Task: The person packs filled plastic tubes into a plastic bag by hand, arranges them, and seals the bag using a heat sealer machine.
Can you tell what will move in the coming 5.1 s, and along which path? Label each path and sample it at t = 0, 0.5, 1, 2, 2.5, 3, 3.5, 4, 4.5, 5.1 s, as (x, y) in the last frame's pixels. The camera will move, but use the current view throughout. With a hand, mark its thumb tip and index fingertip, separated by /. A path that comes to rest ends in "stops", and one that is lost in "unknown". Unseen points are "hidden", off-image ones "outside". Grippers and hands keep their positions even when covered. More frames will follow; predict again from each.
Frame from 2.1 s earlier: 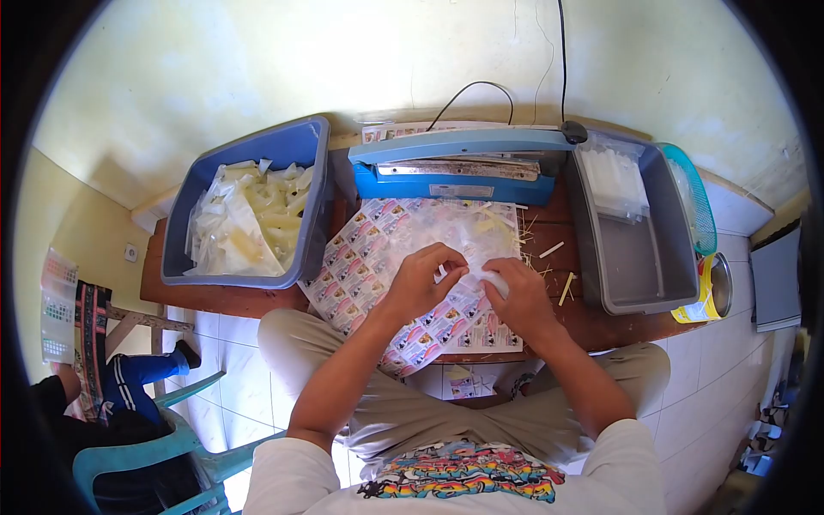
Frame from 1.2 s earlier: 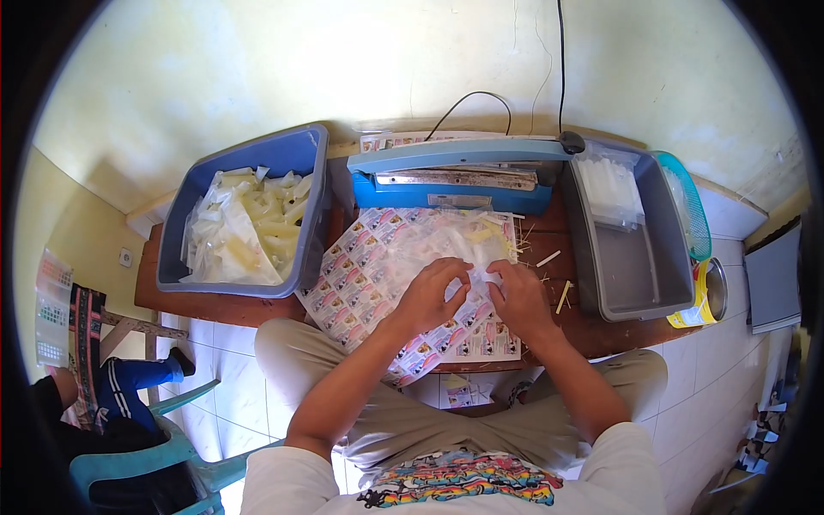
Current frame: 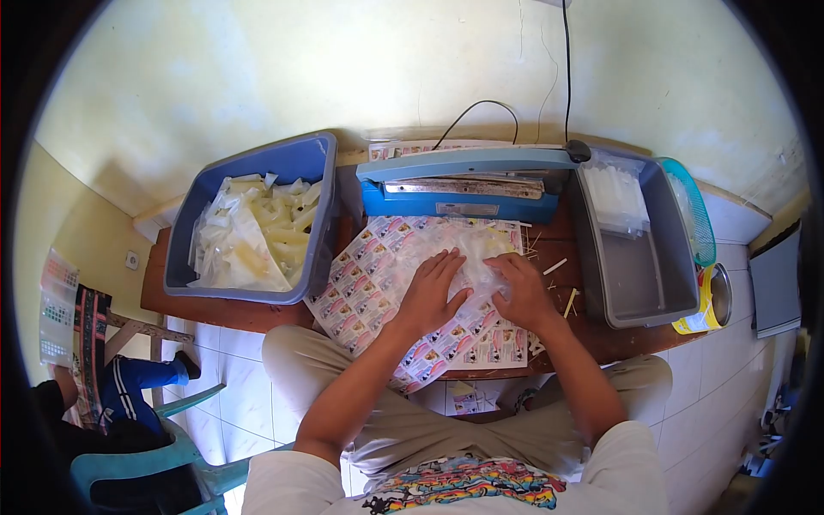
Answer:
filled plastic tube: hidden hidden hidden hidden (286, 193) (281, 190) (259, 180) (321, 173) (478, 262) (498, 290)
left hand: (467, 292)/(463, 257) (466, 290)/(463, 258) (448, 265)/(445, 238) (256, 194)/(261, 184) (269, 206)/(271, 196) (267, 209)/(270, 195) (254, 197)/(245, 178) (305, 180)/(300, 165) (457, 296)/(458, 256) (465, 298)/(468, 275)
right hand: (496, 290)/(490, 265) (500, 290)/(492, 266) (495, 297)/(485, 258) (283, 184)/(275, 174) (301, 189)/(303, 186) (300, 193)/(300, 181) (259, 185)/(260, 173) (310, 183)/(316, 162) (473, 273)/(474, 250) (504, 298)/(505, 279)

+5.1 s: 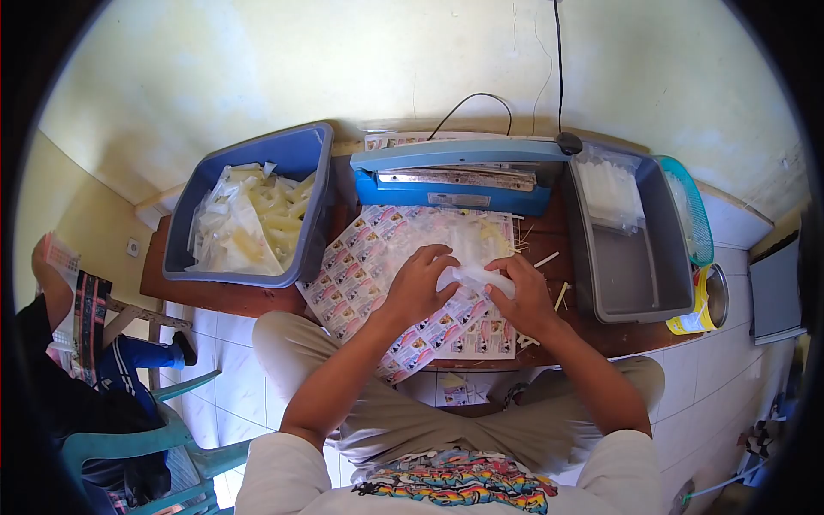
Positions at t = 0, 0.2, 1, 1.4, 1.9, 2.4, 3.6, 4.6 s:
filled plastic tube: (485, 279) (486, 285) (481, 269) (482, 260) (478, 243) hidden hidden hidden
left hand: (453, 287)/(456, 264) (457, 272)/(456, 260) (461, 279)/(456, 264) (457, 282)/(453, 262) (454, 282)/(455, 259) (456, 281)/(459, 263) (440, 277)/(437, 255) (257, 187)/(264, 173)
right hand: (491, 287)/(492, 268) (491, 296)/(491, 278) (484, 281)/(489, 257) (485, 286)/(490, 255) (487, 274)/(489, 249) (502, 276)/(487, 255) (490, 293)/(472, 263) (289, 176)/(287, 169)

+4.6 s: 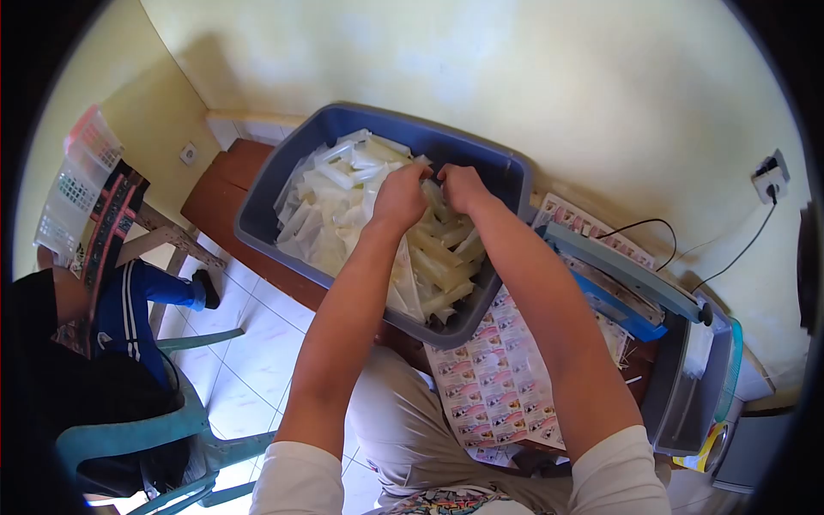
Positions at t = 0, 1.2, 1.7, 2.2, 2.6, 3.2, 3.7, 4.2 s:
left hand: (410, 184)/(424, 171) (411, 191)/(424, 170) (416, 175)/(429, 159) (414, 184)/(428, 179) (421, 196)/(431, 187) (458, 235)/(457, 223) (463, 248)/(454, 223) (453, 236)/(446, 221)
right hand: (442, 185)/(440, 174) (428, 187)/(441, 173) (434, 169)/(443, 149) (436, 188)/(445, 171) (452, 193)/(463, 173) (479, 200)/(482, 193) stops

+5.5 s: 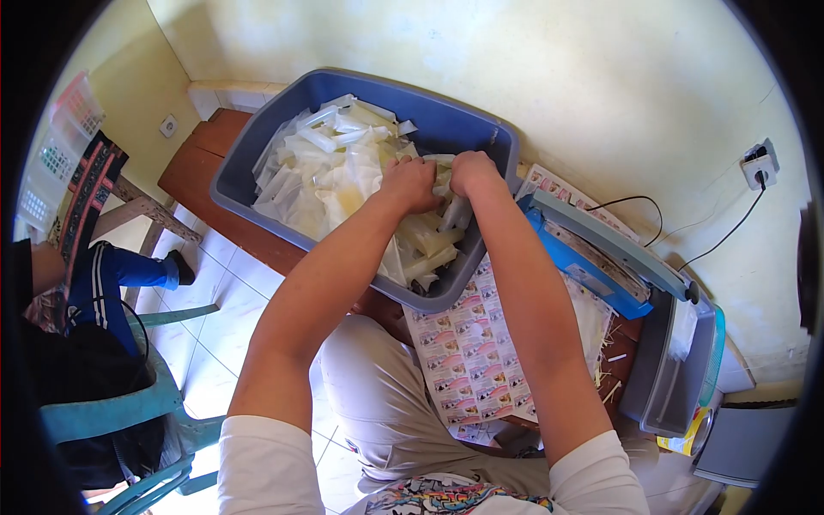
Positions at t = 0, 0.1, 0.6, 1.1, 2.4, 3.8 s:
clear plastic packing bag: (587, 322) (587, 322) (587, 322) (587, 322) (587, 322) (584, 342)
filled plastic tube: (456, 209) (458, 205) (462, 195) (447, 174) (449, 168) (600, 366)
left hand: (438, 202)/(428, 179) (438, 202)/(428, 179) (449, 193)/(446, 164) (438, 185)/(433, 160) (433, 178)/(434, 163) (566, 370)/(578, 358)
right hand: (459, 186)/(465, 177) (456, 182)/(464, 172) (449, 160)/(453, 149) (457, 175)/(463, 169) (442, 166)/(456, 148) (596, 373)/(607, 353)

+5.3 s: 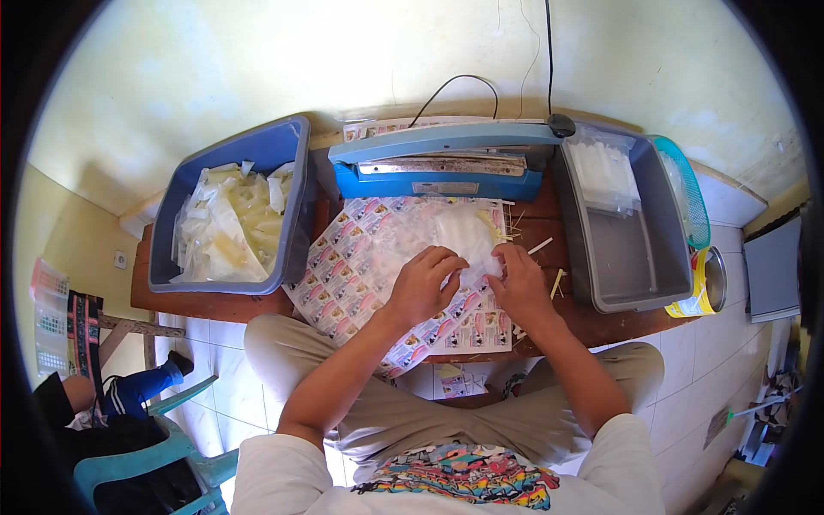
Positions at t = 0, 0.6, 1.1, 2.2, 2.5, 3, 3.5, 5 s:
clear plastic packing bag: (467, 245) (469, 245) (470, 245) (463, 243) (447, 237) stops
filled plastic tube: (480, 261) (472, 239) hidden hidden hidden hidden hidden hidden
filled plastic tube: hidden hidden hidden hidden hidden hidden (213, 197) (339, 210)
left hand: (456, 274)/(464, 265) (454, 279)/(446, 240) (450, 266)/(446, 248) (438, 254)/(437, 229) (378, 232)/(377, 205) (209, 212)/(209, 198) (197, 217)/(200, 199) (320, 220)/(313, 193)
right hand: (489, 281)/(496, 252) (493, 272)/(496, 251) (500, 268)/(492, 247) (477, 261)/(479, 232) (428, 260)/(424, 227) (245, 210)/(239, 182) (224, 179)/(217, 177) (344, 225)/(343, 200)

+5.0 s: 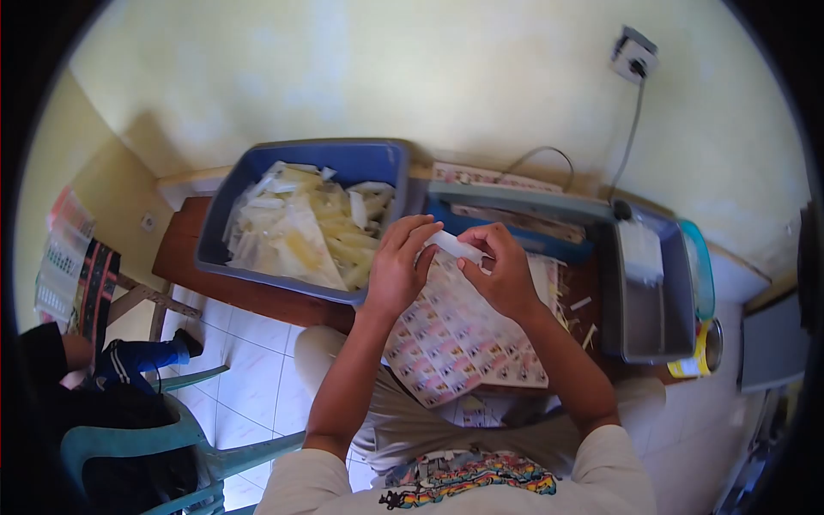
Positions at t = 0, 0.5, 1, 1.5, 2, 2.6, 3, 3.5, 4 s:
filled plastic tube: (456, 246) (536, 312) (533, 327) (516, 312) (510, 314) (507, 285) hidden hidden hidden
left hand: (431, 249)/(437, 225) (512, 322)/(517, 283) (504, 301)/(502, 297) (506, 315)/(505, 307) (495, 316)/(498, 298) (490, 307)/(498, 288) (487, 303)/(500, 290) (492, 293)/(499, 274) (342, 213)/(338, 197)
right hand: (459, 260)/(462, 238) (533, 318)/(541, 304) (533, 335)/(539, 321) (512, 319)/(521, 304) (505, 334)/(512, 308) (506, 312)/(519, 285) (511, 318)/(523, 284) (512, 324)/(524, 282) (394, 244)/(397, 198)

